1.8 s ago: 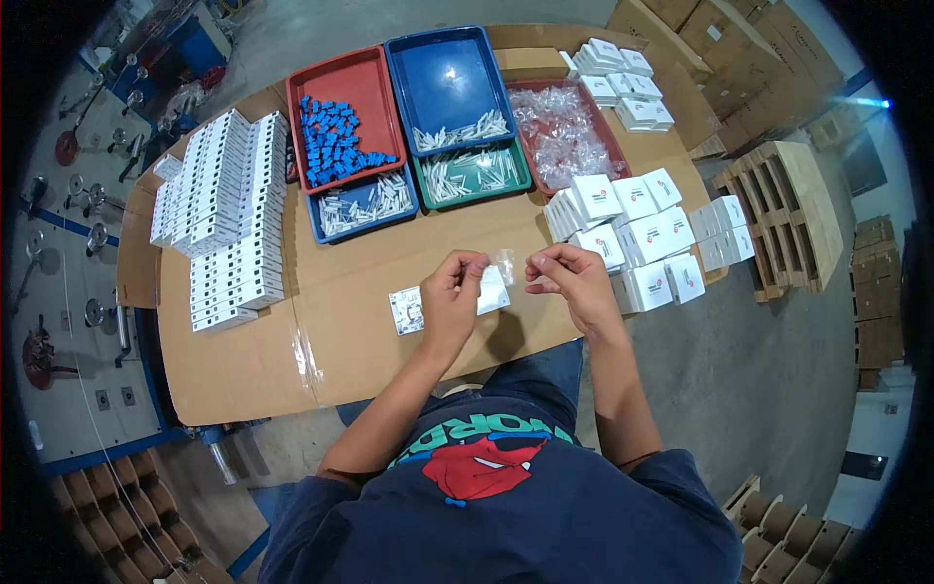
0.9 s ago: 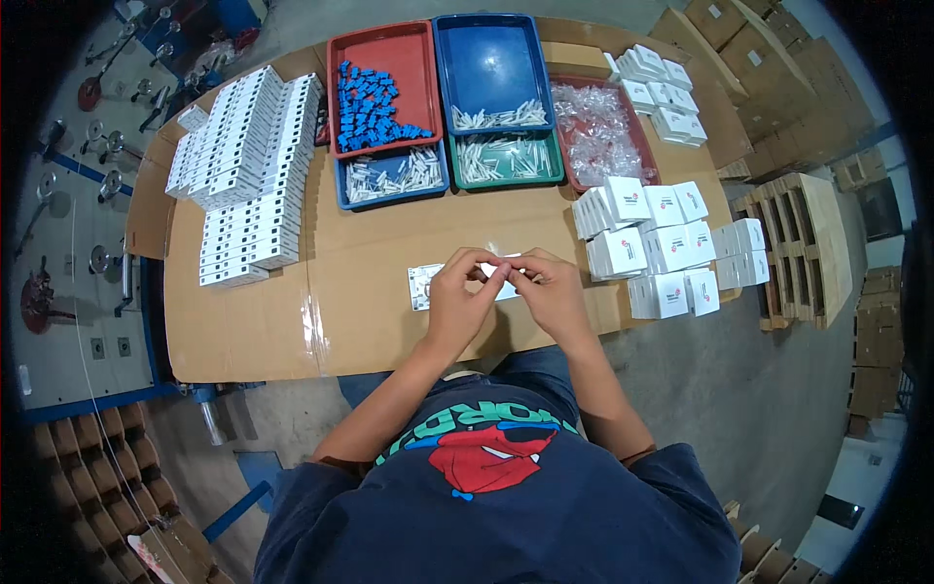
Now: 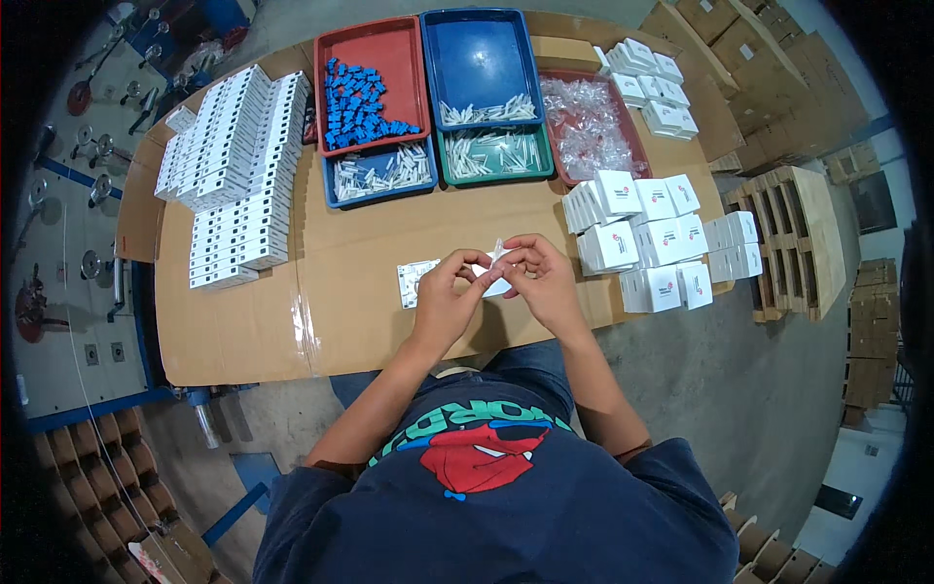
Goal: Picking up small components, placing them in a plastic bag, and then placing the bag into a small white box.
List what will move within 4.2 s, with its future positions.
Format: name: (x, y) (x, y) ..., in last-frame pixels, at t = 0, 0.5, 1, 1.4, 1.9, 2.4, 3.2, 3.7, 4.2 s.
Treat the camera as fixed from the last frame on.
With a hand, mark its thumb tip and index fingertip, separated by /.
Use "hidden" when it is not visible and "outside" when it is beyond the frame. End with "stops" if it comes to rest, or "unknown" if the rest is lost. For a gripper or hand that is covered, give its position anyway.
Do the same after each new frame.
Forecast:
small clear plastic bag: (495, 257) (495, 257) (482, 254) (482, 272) (487, 271) (493, 267) (490, 273) (480, 269) (477, 274)
left hand: (495, 272)/(486, 264) (486, 270)/(486, 267) (485, 271)/(478, 257) (491, 296)/(488, 248) (485, 283)/(487, 255) (485, 283)/(492, 256) (475, 275)/(488, 259) (492, 286)/(489, 260) (479, 283)/(480, 265)
right hand: (500, 264)/(503, 247) (499, 263)/(503, 253) (499, 267)/(489, 258) (496, 270)/(492, 267) (502, 273)/(499, 266) (504, 270)/(502, 266) (513, 270)/(502, 259) (507, 274)/(491, 261) (502, 280)/(482, 264)

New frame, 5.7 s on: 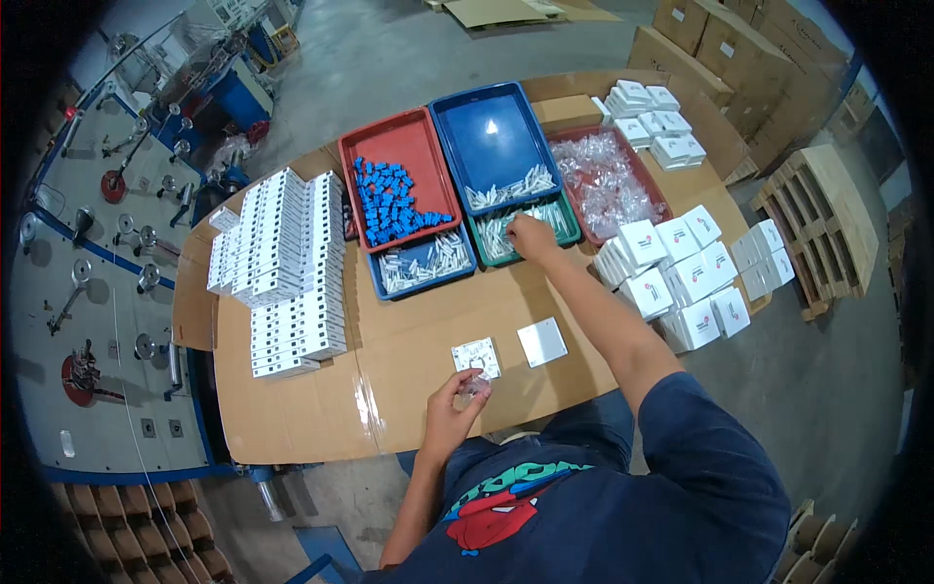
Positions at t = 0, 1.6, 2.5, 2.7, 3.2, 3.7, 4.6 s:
small clear plastic bag: (471, 388) (502, 350) (492, 350) (497, 343) (496, 330) (499, 328) (474, 359)
left hand: (486, 391)/(479, 372) (519, 354)/(512, 337) (475, 336)/(508, 338) (477, 336)/(514, 343) (506, 337)/(484, 306) (509, 336)/(496, 304) (490, 362)/(478, 340)
right hand: (512, 235)/(510, 232) (527, 332)/(524, 325) (508, 337)/(506, 332) (511, 340)/(510, 333) (508, 327)/(506, 322) (513, 315)/(503, 311) (527, 198)/(526, 195)

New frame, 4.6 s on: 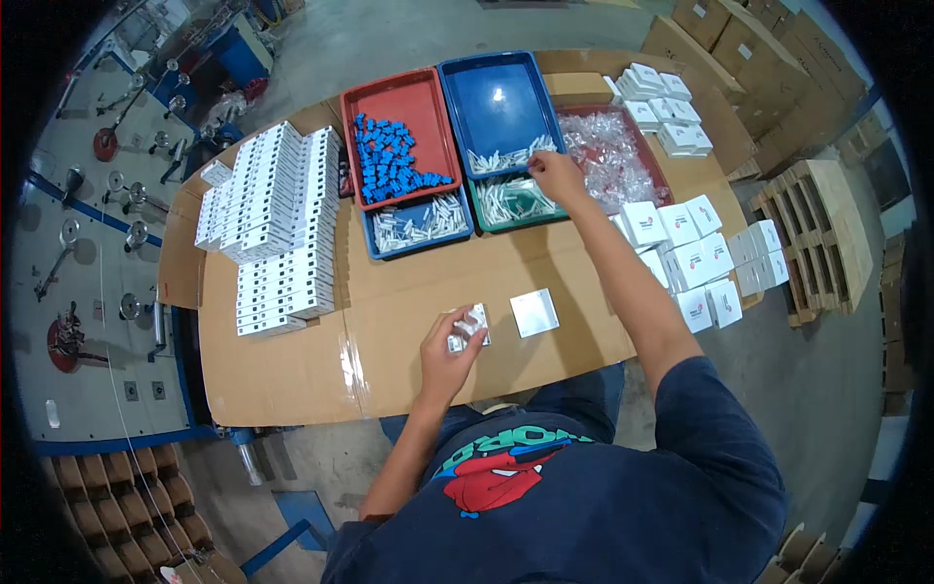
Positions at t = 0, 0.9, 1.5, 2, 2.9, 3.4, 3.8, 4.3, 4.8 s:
small clear plastic bag: (466, 327) (461, 320) (485, 314) (480, 317) (472, 321) (444, 333) (439, 350) (439, 340) (450, 327)
thin white plastic tube: hidden (559, 164) (499, 302) hidden hidden hidden hidden hidden hidden
left hand: (482, 331)/(471, 308) (476, 322)/(459, 295) (501, 323)/(486, 291) (495, 323)/(481, 290) (491, 327)/(472, 297) (457, 336)/(440, 317) (455, 353)/(437, 333) (454, 349)/(435, 327) (465, 329)/(446, 305)
right hand: (530, 170)/(529, 166) (549, 165)/(550, 162) (502, 303)/(499, 297) (496, 315)/(490, 310) (484, 319)/(479, 312) (448, 239)/(446, 233) (440, 218)/(434, 217) (446, 202)/(445, 198) (479, 287)/(476, 282)

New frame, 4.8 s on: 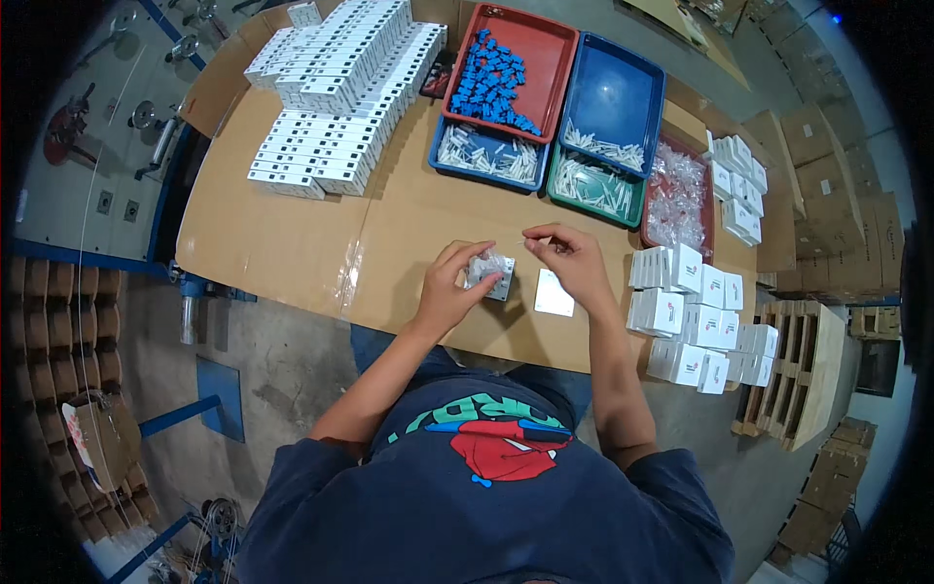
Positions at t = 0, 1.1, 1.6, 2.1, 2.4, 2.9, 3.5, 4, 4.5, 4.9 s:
small clear plastic bag: (483, 267) (481, 242) (477, 274) (473, 272) (484, 265) (515, 265) (518, 268) (519, 260) (490, 278) (482, 273)
thin translucent plastic tube: hidden hidden hidden hidden (601, 190) (528, 249) hidden hidden hidden hidden
left hand: (496, 276)/(490, 244) (455, 215)/(511, 221) (462, 256)/(494, 260) (454, 252)/(492, 260) (467, 242)/(507, 252) (501, 240)/(536, 255) (501, 239)/(539, 257) (502, 247)/(529, 259) (474, 261)/(509, 278) (463, 258)/(494, 270)
right hand: (529, 244)/(527, 237) (554, 248)/(550, 247) (589, 210)/(590, 208) (577, 190)/(579, 187) (591, 193)/(593, 186) (537, 247)/(539, 239) (538, 256)/(538, 253) (545, 242)/(545, 236) (604, 150)/(600, 146) (597, 146)/(594, 145)

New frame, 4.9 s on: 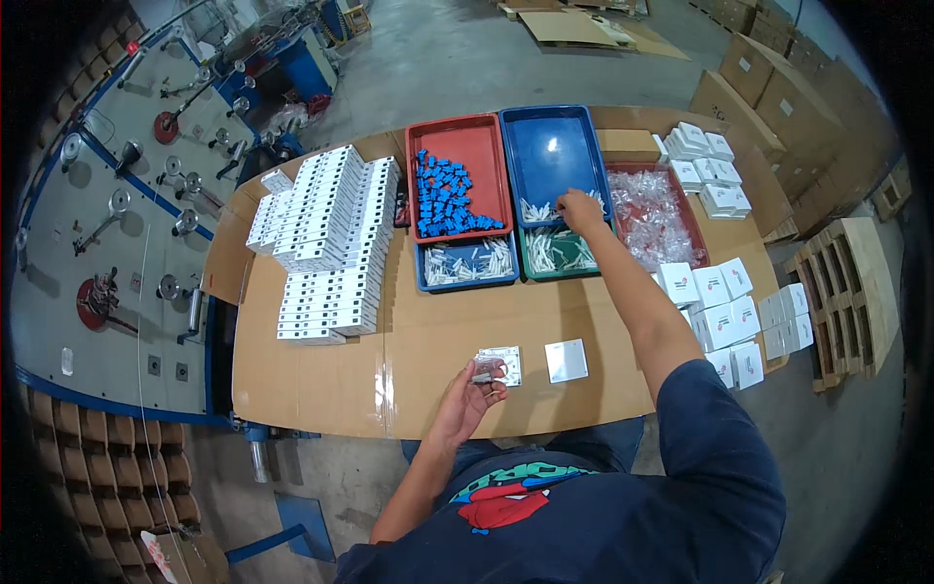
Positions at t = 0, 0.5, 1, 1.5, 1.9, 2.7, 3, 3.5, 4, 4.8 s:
small clear plastic bag: (487, 369) (488, 357) (522, 349) (514, 352) (524, 353) (523, 356) (525, 356) (519, 358) (521, 361) (511, 359)
thin white plastic tube: hidden (588, 211) (542, 328) (518, 342) hidden hidden hidden hidden hidden hidden
left hand: (466, 362)/(498, 363) (468, 351)/(501, 349) (503, 341)/(535, 344) (498, 342)/(528, 344) (516, 350)/(535, 355) (510, 355)/(513, 347) (513, 354)/(514, 346) (509, 353)/(510, 349) (513, 356)/(513, 352) (489, 339)/(509, 341)
right hand: (564, 208)/(560, 208) (580, 213)/(579, 206) (564, 325)/(564, 317) (529, 343)/(530, 336) (536, 350)/(542, 344) (537, 359)/(535, 349) (536, 356)/(532, 340) (531, 356)/(529, 350) (529, 356)/(529, 356) (525, 355)/(518, 351)

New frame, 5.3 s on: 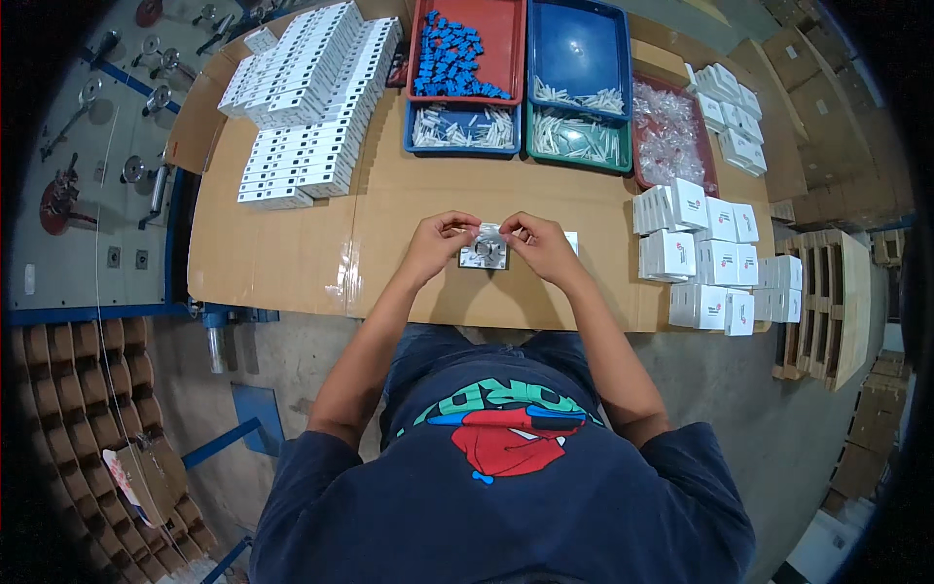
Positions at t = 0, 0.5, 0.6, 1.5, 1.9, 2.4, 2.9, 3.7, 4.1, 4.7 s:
left hand: (474, 231)/(479, 224) (471, 254)/(473, 245) (473, 255)/(475, 247) (484, 270)/(482, 251) (483, 269)/(485, 251) (485, 269)/(486, 254) (487, 271)/(475, 232) (494, 273)/(469, 222) stops
right hand: (505, 239)/(503, 231) (499, 254)/(497, 247) (500, 254)/(498, 246) (504, 257)/(504, 254) (504, 254)/(507, 252) (504, 256)/(506, 249) (511, 252)/(514, 247) (496, 77)/(490, 69) (486, 71)/(484, 58) (485, 57)/(485, 49)

